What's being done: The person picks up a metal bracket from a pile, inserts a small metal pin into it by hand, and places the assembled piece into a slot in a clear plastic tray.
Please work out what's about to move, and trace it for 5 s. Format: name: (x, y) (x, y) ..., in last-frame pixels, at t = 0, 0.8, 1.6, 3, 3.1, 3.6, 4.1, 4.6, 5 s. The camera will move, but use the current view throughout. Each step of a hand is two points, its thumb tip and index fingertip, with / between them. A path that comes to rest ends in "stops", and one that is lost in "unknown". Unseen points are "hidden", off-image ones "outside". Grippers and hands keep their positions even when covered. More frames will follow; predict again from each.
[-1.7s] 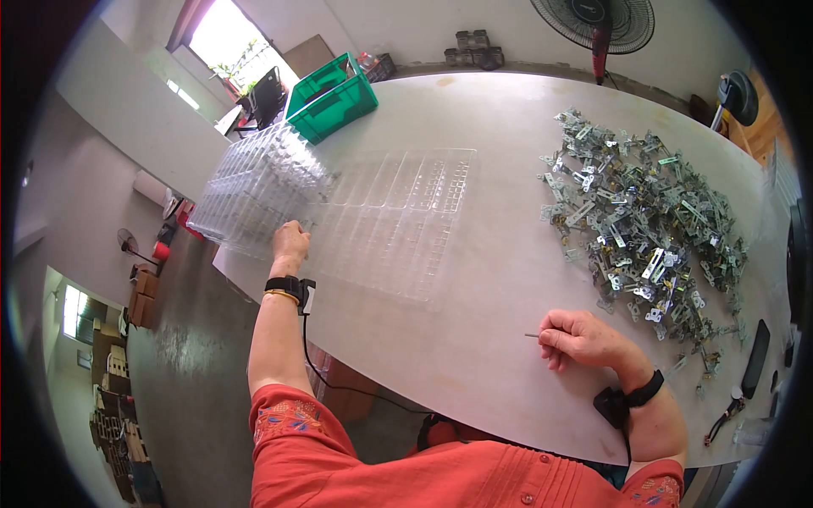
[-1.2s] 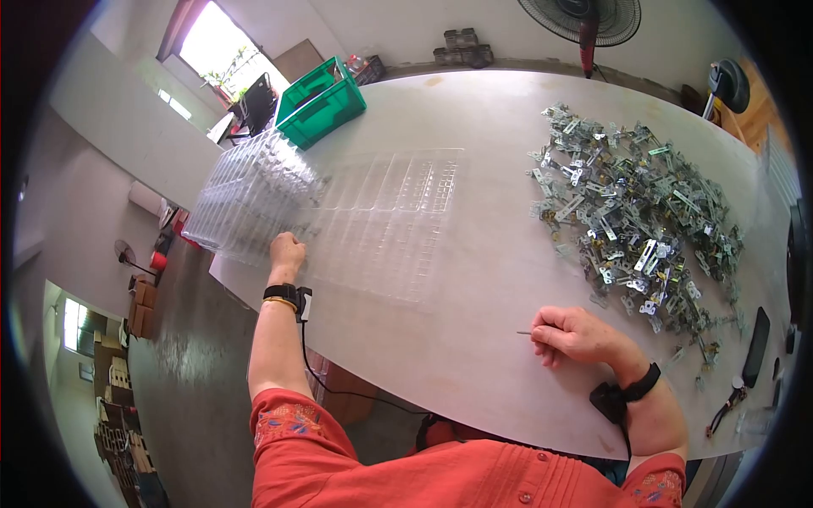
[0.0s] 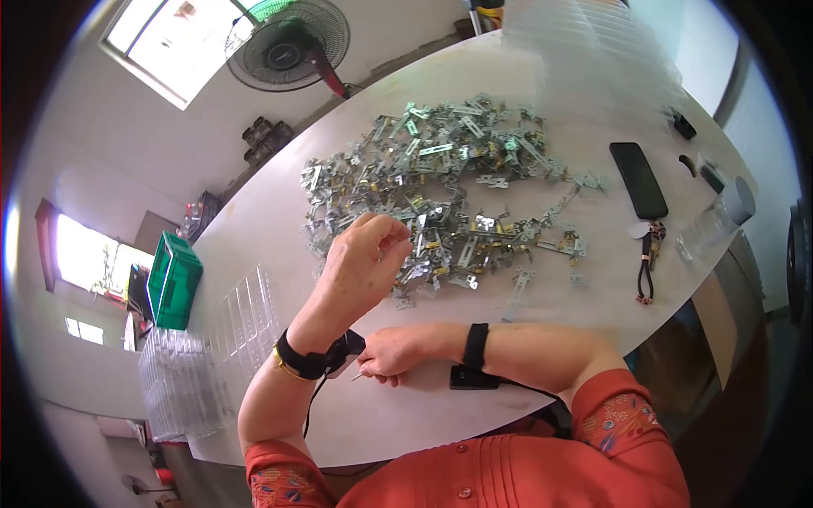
left hand: (405, 246)/(402, 236) (416, 226)/(423, 220) (404, 225)/(411, 218) (388, 223)/(405, 206) (388, 225)/(410, 207) (388, 217)/(406, 205) (391, 211)/(396, 207) (409, 210)/(428, 201) (406, 230)/(426, 223)

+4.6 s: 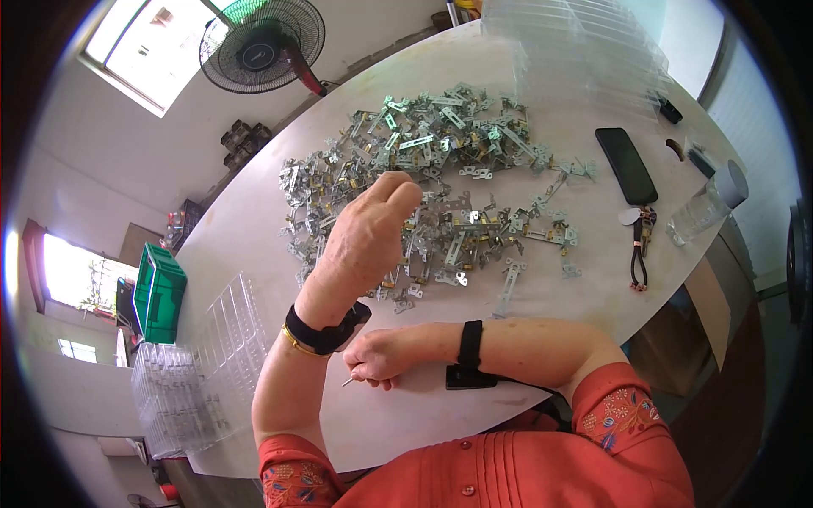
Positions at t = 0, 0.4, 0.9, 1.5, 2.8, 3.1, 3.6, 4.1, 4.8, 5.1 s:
slotted metal bracket: hidden (438, 211) hidden hidden hidden hidden (296, 298) (314, 323) (321, 321) (331, 336)
left hand: (391, 208)/(411, 197) (389, 229)/(409, 220) (376, 242)/(367, 219) (377, 272)/(374, 268) (376, 254)/(373, 250) (368, 259)/(370, 256) (290, 317)/(294, 316) (301, 331)/(290, 325) (306, 307)/(319, 309) (311, 313)/(326, 315)

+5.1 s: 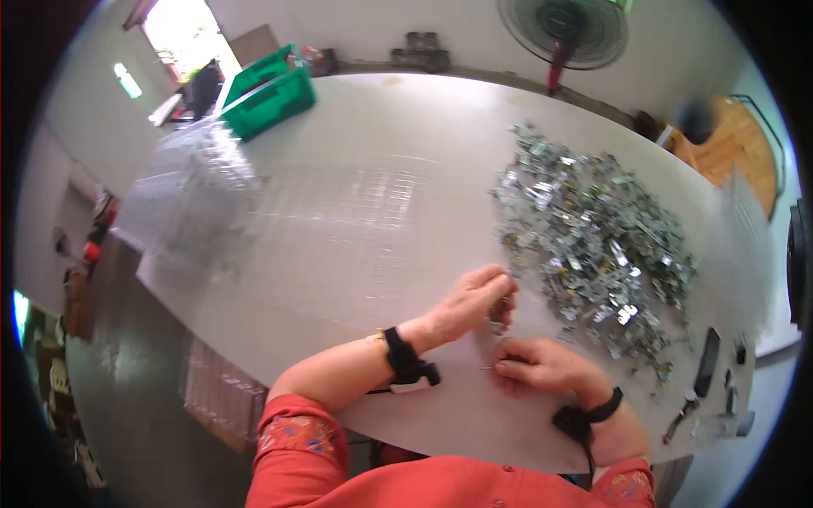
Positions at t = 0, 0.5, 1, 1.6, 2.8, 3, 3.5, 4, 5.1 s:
small metal pin: (488, 368) (518, 293) (523, 278) (524, 283) (530, 278) (532, 279) (531, 286) (530, 295) (531, 296)
left hand: (508, 278)/(514, 291) (501, 274)/(508, 288) (503, 281)/(510, 287) (509, 290)/(512, 287) (502, 278)/(512, 283) (503, 281)/(512, 284) (511, 295)/(519, 295) (516, 306)/(522, 306) (508, 285)/(518, 295)
right hand: (498, 366)/(499, 374) (524, 308)/(523, 309) (534, 289)/(537, 285) (536, 295)/(537, 281) (543, 288)/(543, 286) (543, 288)/(544, 286) (544, 293)/(544, 287) (543, 295)/(532, 297) (536, 313)/(538, 307)

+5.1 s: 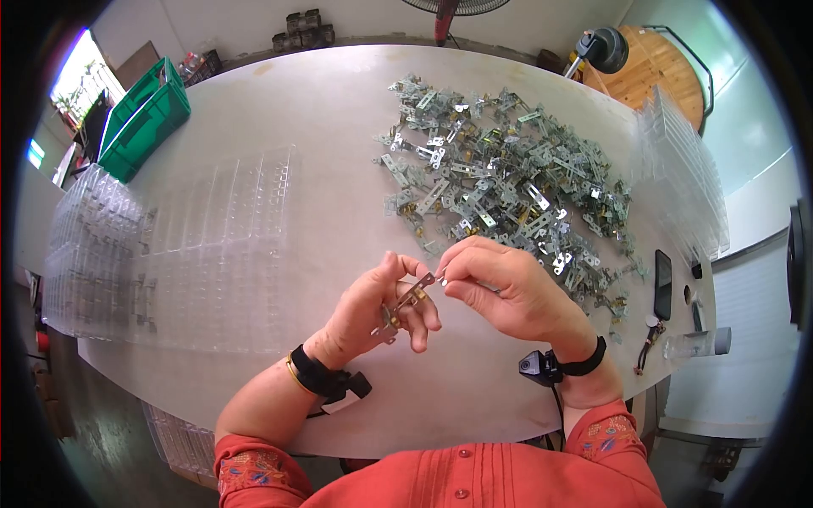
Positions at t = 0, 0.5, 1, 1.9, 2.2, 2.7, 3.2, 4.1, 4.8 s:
small metal pin: (440, 278) (453, 255) (444, 253) (434, 272) (434, 278) (456, 248) (446, 261) (441, 265) (443, 257)
slotted metal bracket: (405, 302) (414, 255) (419, 282) (423, 291) (423, 289) (424, 294) (419, 289) (428, 286) (431, 288)
left hand: (409, 270)/(427, 277) (395, 258)/(414, 231) (412, 269)/(425, 277) (427, 286)/(429, 292) (433, 294)/(430, 296) (425, 288)/(434, 294) (413, 275)/(429, 284) (427, 289)/(433, 291) (439, 308)/(436, 300)
right hand: (450, 296)/(451, 289) (462, 249)/(461, 258) (459, 263)/(455, 261) (454, 279)/(457, 266) (453, 285)/(455, 279) (468, 261)/(470, 259) (465, 268)/(467, 265) (467, 266)/(460, 263) (455, 263)/(456, 258)

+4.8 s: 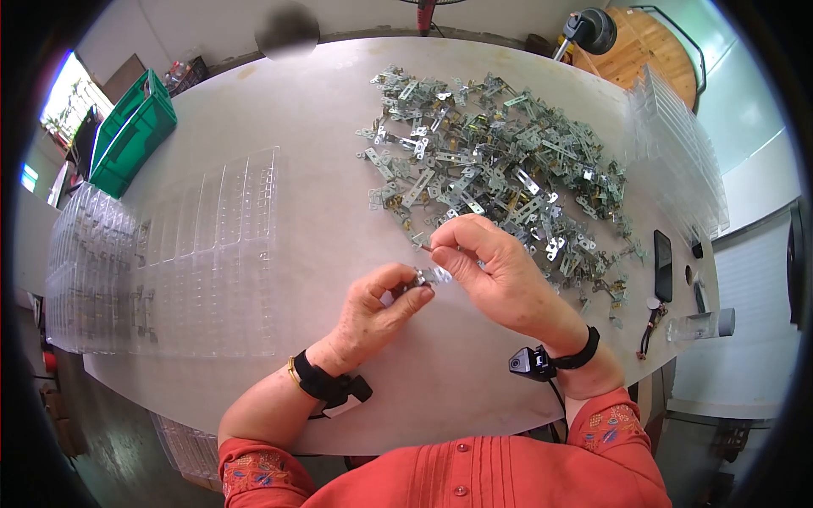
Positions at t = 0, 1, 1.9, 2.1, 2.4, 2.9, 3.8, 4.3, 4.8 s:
small metal pin: (427, 249) (432, 242) (419, 267) (406, 298) (395, 348) (392, 341) (398, 338) stops
slotted metal bracket: (420, 281) (411, 252) (400, 239) (380, 228) (366, 216) (367, 226) (371, 239) (211, 171) (134, 228)
left hand: (429, 301)/(426, 293) (411, 278)/(409, 252) (400, 268)/(394, 245) (379, 249)/(375, 232) (368, 240)/(365, 224) (367, 239)/(364, 231) (369, 250)/(356, 250) (209, 186)/(207, 191) (136, 235)/(133, 241)
right hand: (439, 254)/(440, 250) (452, 248)/(455, 244) (437, 277)/(440, 273) (428, 302)/(428, 298) (415, 346)/(415, 343) (412, 342)/(415, 342) (417, 340)/(421, 342) stops

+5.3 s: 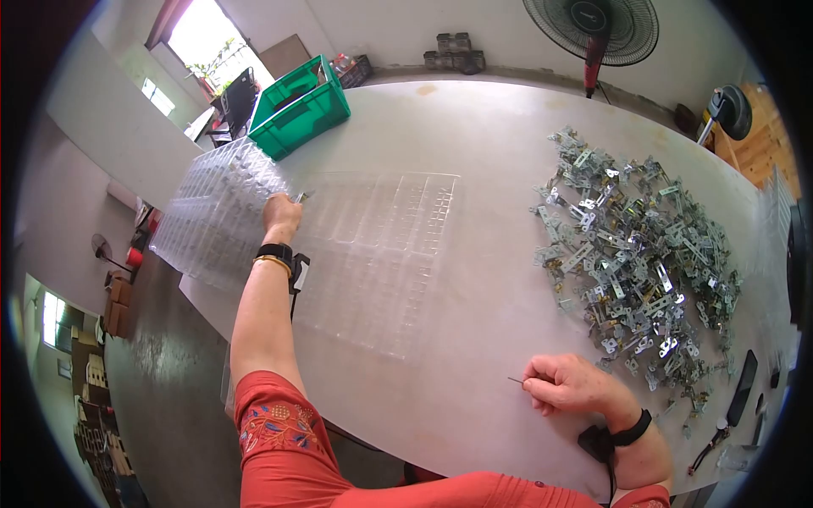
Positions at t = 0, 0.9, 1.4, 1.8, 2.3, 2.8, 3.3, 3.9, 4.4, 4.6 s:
small metal pin: (516, 380) (515, 383) (619, 423) (657, 408) (631, 314) (598, 274) (616, 280) (590, 298) (611, 285) (605, 290)
slotted metal bracket: hidden hidden hidden (652, 427) (612, 318) (581, 282) (570, 288) (569, 319) (570, 304) (567, 304)
left hand: (298, 204)/(293, 205) (445, 218)/(447, 217) (641, 377)/(644, 373) (604, 342)/(606, 345) (595, 328)/(610, 301) (574, 293)/(593, 268) (574, 282)/(590, 282) (590, 311)/(584, 307) (575, 288)/(579, 297) (573, 288)/(577, 294)
right hand: (529, 386)/(530, 391) (530, 390)/(531, 393) (632, 427)/(631, 421) (664, 415)/(664, 412) (641, 320)/(632, 318) (609, 283)/(597, 284) (618, 294)/(609, 292) (600, 311)/(601, 305) (617, 304)/(618, 300) (611, 309)/(613, 304)

